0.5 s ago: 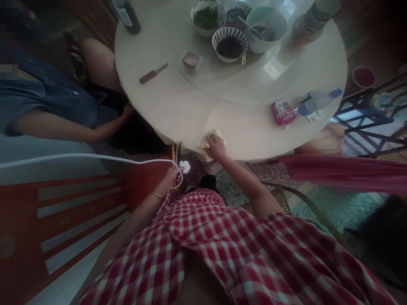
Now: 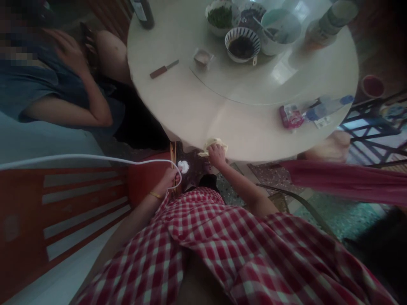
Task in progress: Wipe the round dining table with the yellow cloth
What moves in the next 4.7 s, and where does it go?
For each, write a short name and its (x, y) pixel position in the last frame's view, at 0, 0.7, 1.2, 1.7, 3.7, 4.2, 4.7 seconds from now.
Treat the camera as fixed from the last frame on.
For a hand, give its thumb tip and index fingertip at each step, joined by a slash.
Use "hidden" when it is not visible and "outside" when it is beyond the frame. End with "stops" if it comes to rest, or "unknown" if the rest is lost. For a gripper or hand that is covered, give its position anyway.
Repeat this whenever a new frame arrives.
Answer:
yellow cloth: (215, 147) (220, 122) (201, 154) (291, 170) hidden (385, 39) outside
bundle of chopsticks: (173, 164) (156, 167) (211, 163) (273, 158) hidden hidden (391, 41)
crumpled white tissue: (183, 167) (170, 164) hidden hidden hidden hidden hidden
left hand: (184, 168)/(179, 171) (169, 165)/(165, 168) unknown
right hand: (209, 152)/(208, 149) (220, 122)/(220, 121) (195, 148)/(196, 149) (288, 166)/(286, 162) unknown

